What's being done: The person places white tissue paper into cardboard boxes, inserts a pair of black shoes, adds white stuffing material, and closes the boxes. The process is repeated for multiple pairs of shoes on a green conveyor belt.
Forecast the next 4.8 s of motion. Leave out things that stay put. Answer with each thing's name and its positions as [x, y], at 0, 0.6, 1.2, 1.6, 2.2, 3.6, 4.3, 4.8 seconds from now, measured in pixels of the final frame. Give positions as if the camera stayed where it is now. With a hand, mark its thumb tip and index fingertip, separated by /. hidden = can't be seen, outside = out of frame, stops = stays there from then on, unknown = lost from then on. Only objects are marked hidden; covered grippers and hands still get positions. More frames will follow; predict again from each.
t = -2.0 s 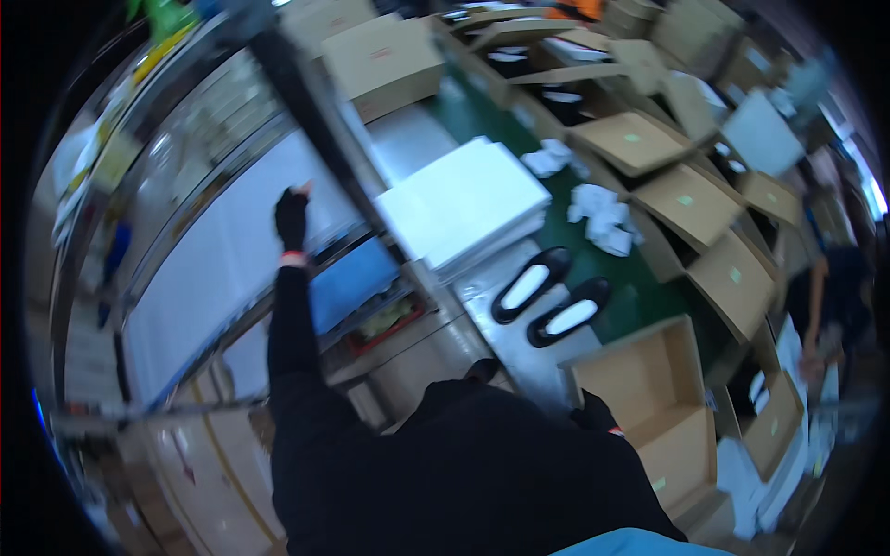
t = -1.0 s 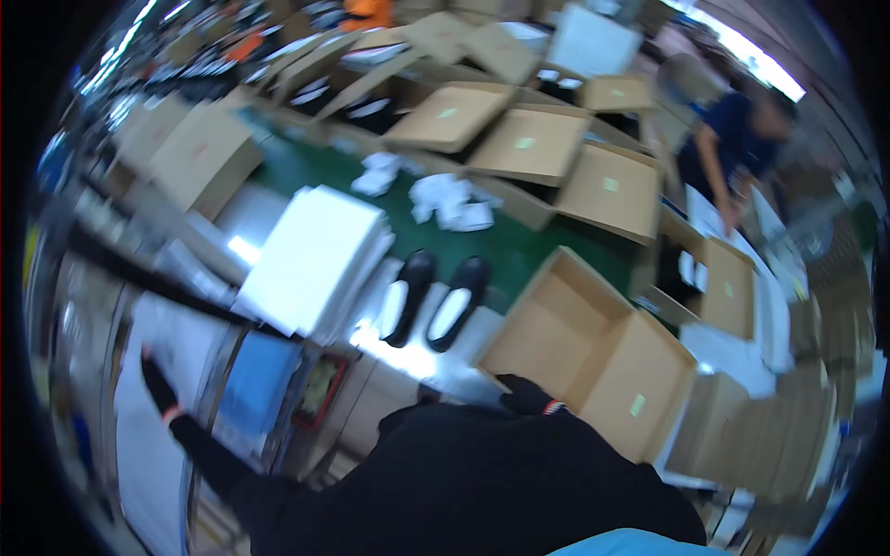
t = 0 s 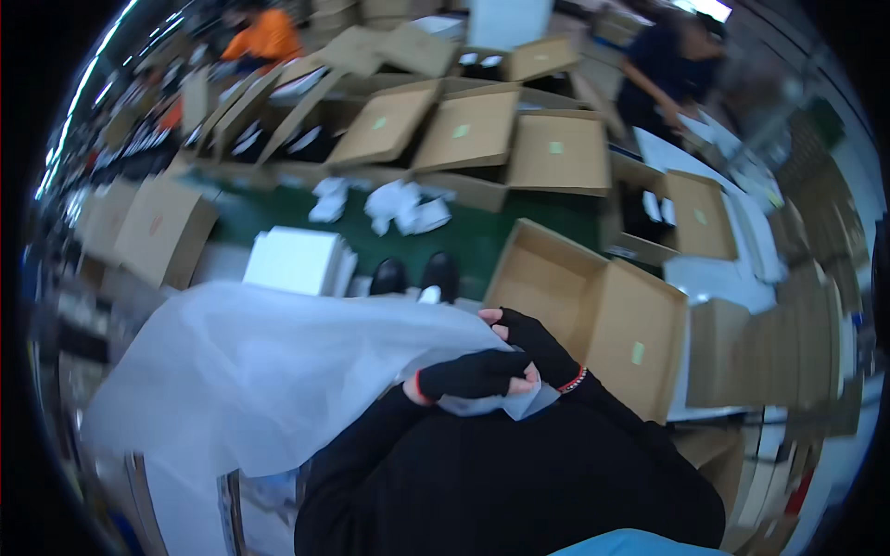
large white tissue paper sheet: [285, 361] [409, 298] [529, 321] [570, 324] [587, 332] [639, 334] [642, 341] [632, 339]
left hand: [517, 389]/[522, 382] [561, 398]/[575, 398] [453, 249]/[449, 217] [443, 251]/[431, 222] [514, 315]/[511, 279] [645, 340]/[680, 269] [729, 459]/[821, 379] [746, 498]/[853, 403]
right hand: [510, 328]/[494, 315] [568, 352]/[553, 344] [720, 348]/[723, 350] [739, 349]/[752, 342] [652, 344]/[662, 320] [586, 322]/[601, 305] [593, 339]/[606, 321] [588, 342]/[602, 324]

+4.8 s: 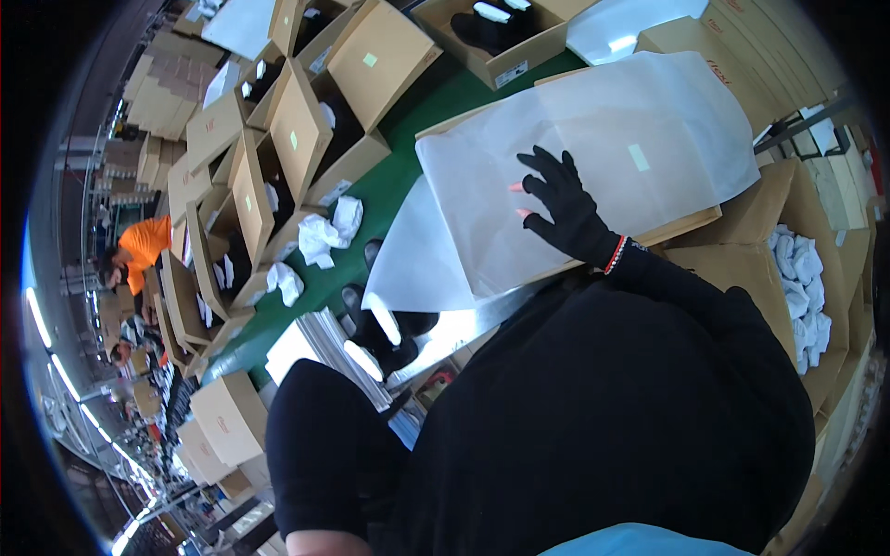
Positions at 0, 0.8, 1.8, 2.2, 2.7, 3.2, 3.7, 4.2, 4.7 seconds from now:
cardboard shoe box with hinged lid: [559, 181] [559, 181] [559, 181] [559, 181] [559, 181] [545, 184] [578, 172] [574, 178] [574, 183]
large white tissue paper sheet: [556, 181] [539, 181] [554, 185] [552, 178] [611, 164] stops
black ankle boot: [362, 336] [362, 336] [362, 336] [318, 383] [411, 299] [536, 190] [549, 181] [522, 183] [508, 180]
right hand: [526, 214]/[520, 188] [541, 209]/[501, 154] [546, 257]/[498, 201] [531, 236]/[510, 192] [471, 279]/[449, 268] [560, 164]/[545, 183] [556, 155]/[544, 165] [539, 166]/[525, 175] [568, 193]/[566, 182]

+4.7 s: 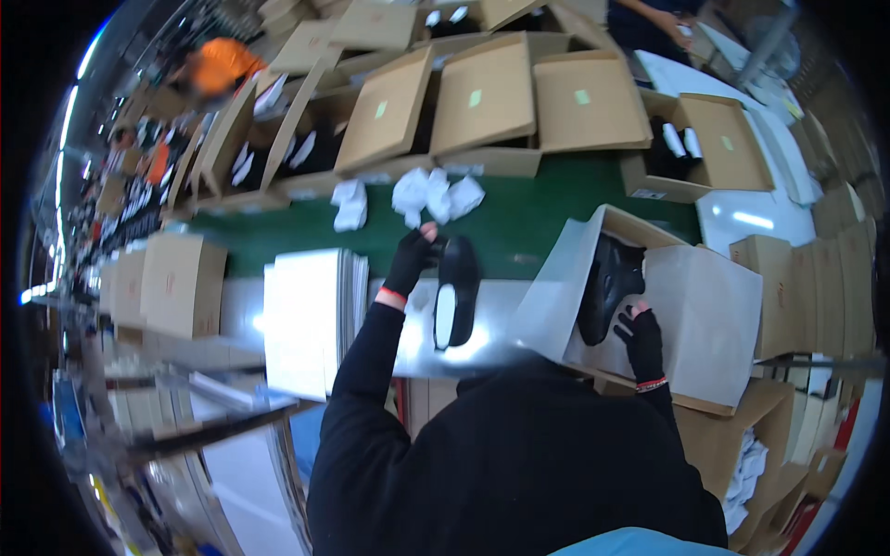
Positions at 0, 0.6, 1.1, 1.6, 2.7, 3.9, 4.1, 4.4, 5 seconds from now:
large white tissue paper sheet: [661, 303] [661, 303] [661, 303] [661, 303] [661, 303] [661, 303] [671, 301] [659, 321] [637, 301]
black ankle boot: [609, 285] [609, 285] [609, 285] [609, 285] [625, 284] [685, 299] [685, 299] [685, 299] hidden
crumpled white stuffing wad: [417, 195] [423, 197] [557, 321] [634, 334] [597, 358] [557, 345] [557, 345] hidden hidden
left hand: [431, 234]/[435, 229] [467, 219]/[460, 214] [548, 329]/[557, 289] [632, 338]/[644, 312] [588, 367]/[606, 341] [514, 326]/[494, 310] [509, 332]/[498, 324] [611, 353]/[615, 336] [600, 371]/[599, 368]
right hand: [638, 313]/[635, 302] [627, 340]/[627, 325] [562, 344]/[560, 308] [619, 345]/[605, 320] [602, 300]/[604, 249] [620, 312]/[630, 271] [623, 319]/[630, 278] [635, 298]/[635, 269] [651, 343]/[653, 301]

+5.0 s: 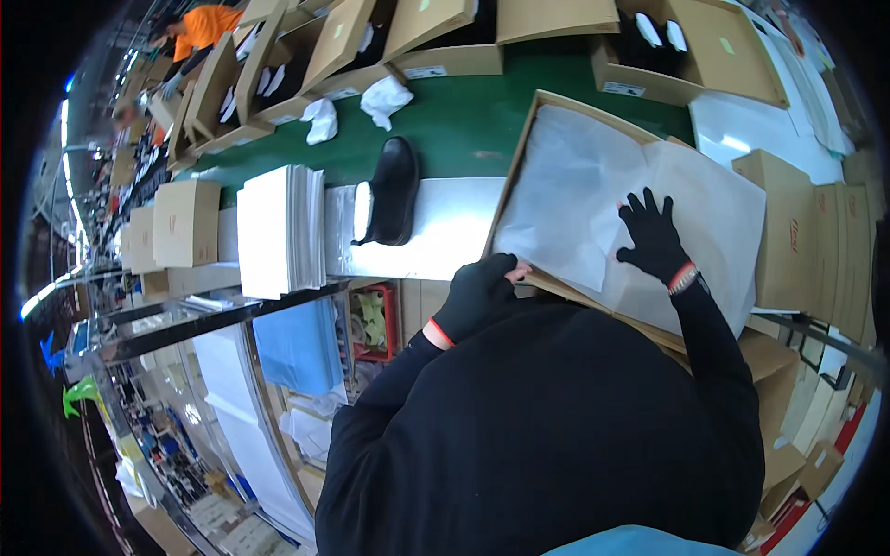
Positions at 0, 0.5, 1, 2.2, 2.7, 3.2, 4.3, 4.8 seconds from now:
large white tissue paper sheet: [619, 211] [670, 233] stops
black ankle boot: [388, 193] [388, 193] [388, 193] [411, 194] [510, 186] [605, 228] stops
crumpled white stuffing wad: [385, 100] [385, 100] [385, 100] [385, 100] [385, 100] [385, 100] [547, 212] [549, 246]
white divider card: [270, 231] [249, 242] [263, 233] [585, 159] stops
left hand: [522, 272]/[525, 269] [283, 196]/[281, 198] [245, 240]/[228, 245] [452, 176]/[437, 135] [497, 193]/[487, 144] [574, 200]/[580, 173] [468, 174]/[482, 147] [533, 267]/[556, 225]
right hand: [617, 257]/[621, 207] [518, 270]/[515, 211] [469, 259]/[467, 205] [652, 289]/[688, 248] [642, 307]/[686, 257] [650, 310]/[686, 275] [539, 192]/[549, 175] [577, 233]/[552, 221]

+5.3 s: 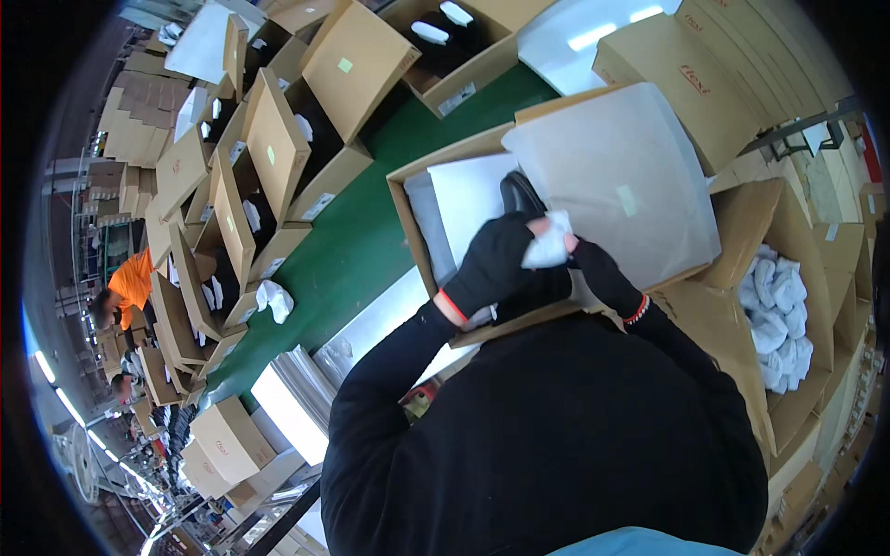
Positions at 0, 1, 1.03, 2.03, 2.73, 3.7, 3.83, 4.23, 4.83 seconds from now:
large white tissue paper sheet: [605, 188] [605, 181] [610, 179] [475, 230] [444, 250] [449, 254] [447, 253] [473, 244] [456, 255]
crumpled white stuffing wad: [549, 240] [485, 168] [485, 168] hidden hidden hidden hidden hidden hidden
left hand: [535, 262]/[543, 227] [486, 300]/[474, 274] [486, 306]/[478, 282] [431, 311]/[395, 273] [404, 345]/[369, 321] [397, 336]/[372, 313] [408, 341]/[397, 320] [446, 329]/[433, 310] [420, 256]/[403, 238]
right hand: [567, 240]/[550, 239] [676, 206]/[679, 202] [680, 203]/[685, 198] [460, 331]/[445, 302] [411, 263]/[390, 222] [520, 322]/[491, 309] [504, 324]/[479, 296] [424, 252]/[423, 215] [497, 346]/[483, 326]

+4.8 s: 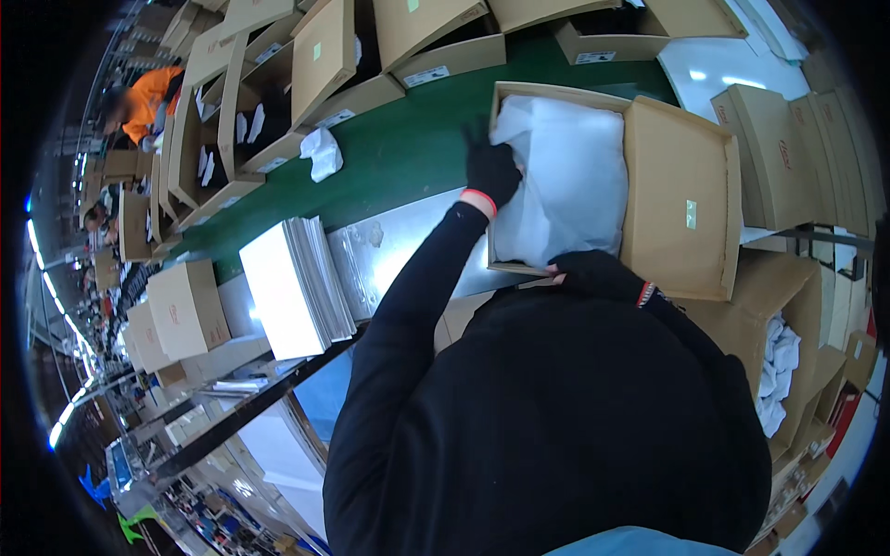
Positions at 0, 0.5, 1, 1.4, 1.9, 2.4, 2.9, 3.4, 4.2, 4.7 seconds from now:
cardboard shoe box with hinged lid: [612, 192] [612, 192] [612, 192] [612, 192] [620, 187] [611, 189] [604, 190] [642, 207] [810, 179] [812, 164]
left hand: [531, 164]/[520, 140] [514, 145]/[528, 128] [531, 195]/[540, 153] [508, 245]/[501, 223] [499, 157]/[477, 114] [490, 143]/[514, 158] [525, 131]/[513, 126] [531, 175]/[531, 171] [534, 168]/[521, 150] [473, 54]/[473, 38]
right hand: [568, 281]/[560, 258] [720, 240]/[738, 228] [536, 158]/[528, 133] [508, 153]/[509, 127] [721, 204]/[741, 208] [685, 199]/[672, 163] [659, 250]/[699, 240] [677, 274]/[665, 256] [809, 248]/[812, 247] [736, 260]/[757, 259]

